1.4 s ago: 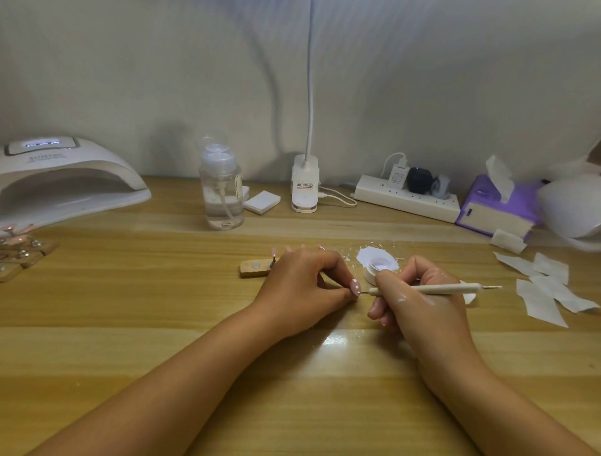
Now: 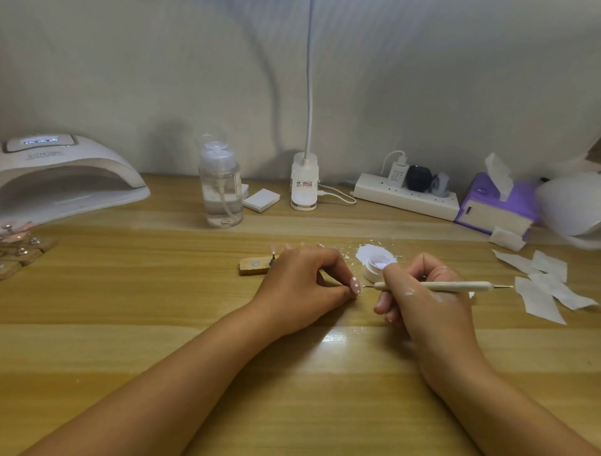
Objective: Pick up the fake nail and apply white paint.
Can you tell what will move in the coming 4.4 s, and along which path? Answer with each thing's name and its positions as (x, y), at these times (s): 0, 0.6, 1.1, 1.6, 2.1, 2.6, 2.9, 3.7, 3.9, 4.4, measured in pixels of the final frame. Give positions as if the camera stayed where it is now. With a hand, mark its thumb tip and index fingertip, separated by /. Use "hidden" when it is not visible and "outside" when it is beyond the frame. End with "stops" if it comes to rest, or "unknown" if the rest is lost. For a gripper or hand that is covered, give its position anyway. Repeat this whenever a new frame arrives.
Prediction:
white dotting tool: (439, 287) (432, 287) (431, 287) (437, 287) (472, 285) (465, 284) (460, 284) (455, 282) (456, 286) (455, 267)
pink fake nail on metal peg: (355, 285) (355, 286) (356, 286) (356, 287) (356, 271) (252, 238) (253, 252) stops
pink fake nail on metal peg: (273, 251) (273, 251) (273, 251) (273, 251) (273, 251) (273, 251) (273, 251) (273, 252) (273, 253) (327, 254)
left hand: (355, 291)/(357, 289) (355, 291)/(356, 290) (357, 292)/(357, 290) (356, 292)/(357, 291) (355, 275)/(357, 274) (262, 251)/(259, 244) (262, 262)/(260, 253) (280, 257)/(272, 258) (280, 258)/(273, 256) (330, 256)/(328, 252)
right hand: (381, 266)/(398, 283) (375, 273)/(390, 293) (376, 277)/(391, 291) (383, 268)/(399, 284) (423, 251)/(438, 268) (414, 255)/(419, 264) (410, 254)/(422, 274) (406, 238)/(416, 262) (401, 240)/(414, 257) (417, 251)/(427, 262)

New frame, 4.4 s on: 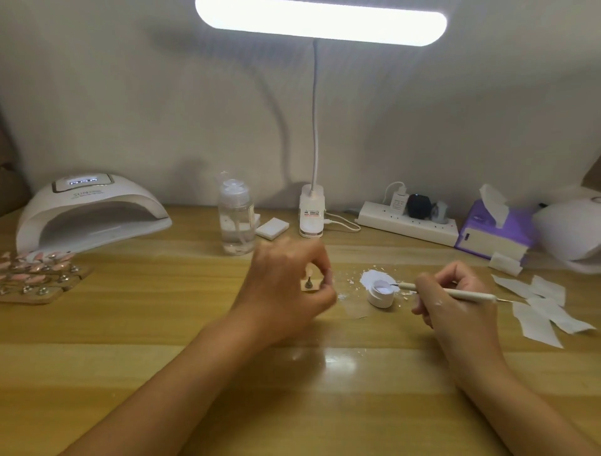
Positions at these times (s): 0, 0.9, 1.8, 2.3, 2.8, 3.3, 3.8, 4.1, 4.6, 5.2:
white dotting tool: (449, 292) (430, 305) (450, 289) (426, 305) (428, 307) (427, 307) (428, 307) (427, 307) (450, 297) (427, 291)
pink fake nail on metal peg: (331, 281) (360, 311) stops
left hand: (334, 282)/(332, 279) (358, 316)/(363, 315) stops
right hand: (414, 277)/(423, 287) (380, 288)/(400, 305) (419, 261)/(429, 266) (378, 281)/(392, 289) (380, 289)/(395, 303) (378, 291)/(394, 304) (381, 288)/(399, 305) (378, 290)/(394, 305) (408, 259)/(421, 270) (396, 270)/(410, 290)

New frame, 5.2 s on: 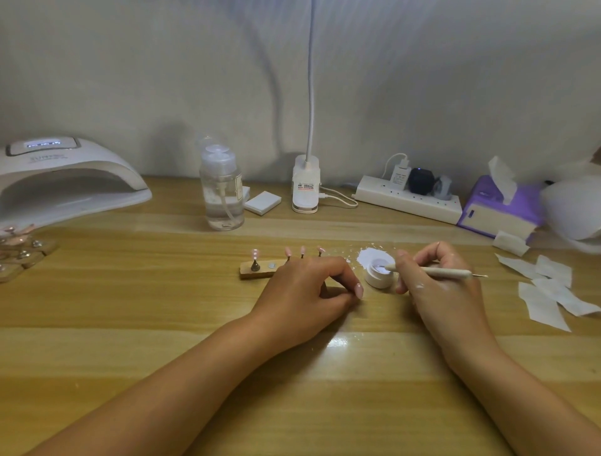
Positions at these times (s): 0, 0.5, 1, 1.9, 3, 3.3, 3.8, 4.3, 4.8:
white dotting tool: (431, 271) (435, 269) (450, 275) (434, 289) stops
right hand: (399, 248)/(412, 269) (404, 241)/(415, 265) (408, 236)/(410, 249) (375, 276)/(397, 292) (378, 271)/(398, 286) (373, 272)/(392, 288) (376, 276)/(394, 291) (381, 275)/(402, 295) (379, 276)/(396, 292)

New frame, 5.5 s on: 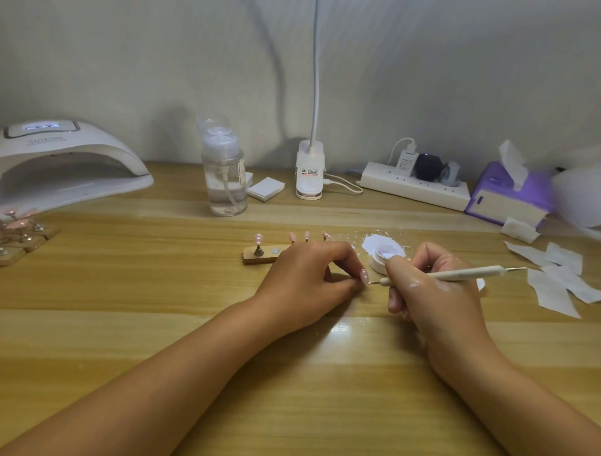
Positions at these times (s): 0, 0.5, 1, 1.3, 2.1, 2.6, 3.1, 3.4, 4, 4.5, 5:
white dotting tool: (447, 276) (445, 276) (446, 276) (446, 276) (448, 276) (447, 276) (442, 275) (449, 275) (471, 275) (443, 277) (443, 276)
pink fake nail on metal peg: (364, 276) (364, 276) (364, 276) (365, 277) (365, 277) (365, 278) (366, 279) (366, 278) (363, 263) (362, 278) (362, 278)
left hand: (360, 278)/(364, 280) (358, 278)/(363, 277) (359, 275)/(363, 277) (359, 277)/(364, 278) (359, 278)/(363, 279) (359, 279)/(365, 280) (360, 282)/(365, 282) (360, 281)/(366, 281) (360, 269)/(365, 267) (355, 284)/(362, 282) (356, 283)/(363, 281)
right hand: (388, 265)/(399, 284) (384, 265)/(399, 283) (384, 262)/(402, 284) (385, 263)/(403, 284) (388, 262)/(407, 279) (384, 259)/(404, 277) (383, 262)/(404, 275) (393, 266)/(405, 283) (416, 252)/(441, 270) (383, 262)/(398, 286) (383, 263)/(402, 284)

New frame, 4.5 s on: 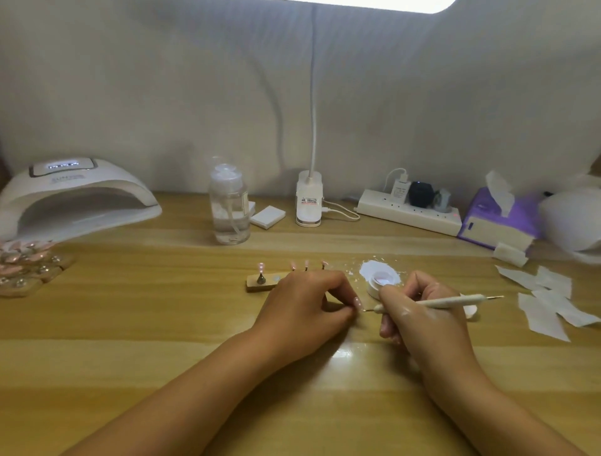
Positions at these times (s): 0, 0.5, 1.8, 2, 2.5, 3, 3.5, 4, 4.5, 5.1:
white dotting tool: (434, 304) (433, 303) (461, 302) (472, 302) (462, 301) (459, 302) (460, 302) (449, 305) stops
pink fake nail on metal peg: (261, 270) (261, 270) (261, 270) (261, 270) (261, 270) (261, 270) (261, 270) (266, 273) (242, 258) hidden
pink fake nail on metal peg: (359, 304) (359, 304) (358, 303) (359, 294) (283, 255) (277, 269) (278, 275) (282, 275) (258, 260) (257, 260)
wooden nail holder block: (285, 280) (285, 280) (285, 280) (285, 280) (285, 280) (285, 280) (291, 281) (295, 279) (272, 273) (273, 272)
left hand: (352, 309)/(359, 308) (354, 309)/(359, 307) (355, 307)/(362, 307) (357, 300)/(363, 298) (292, 263)/(290, 259) (282, 273)/(278, 272) (282, 291)/(280, 274) (284, 276)/(284, 265) (267, 281)/(265, 255) (278, 263)/(276, 263)
right hand: (378, 289)/(392, 312) (378, 290)/(396, 311) (410, 280)/(429, 294) (422, 273)/(436, 289) (410, 274)/(427, 295) (408, 273)/(430, 293) (406, 276)/(423, 297) (396, 261)/(410, 295) (400, 261)/(411, 292) (403, 259)/(415, 290)

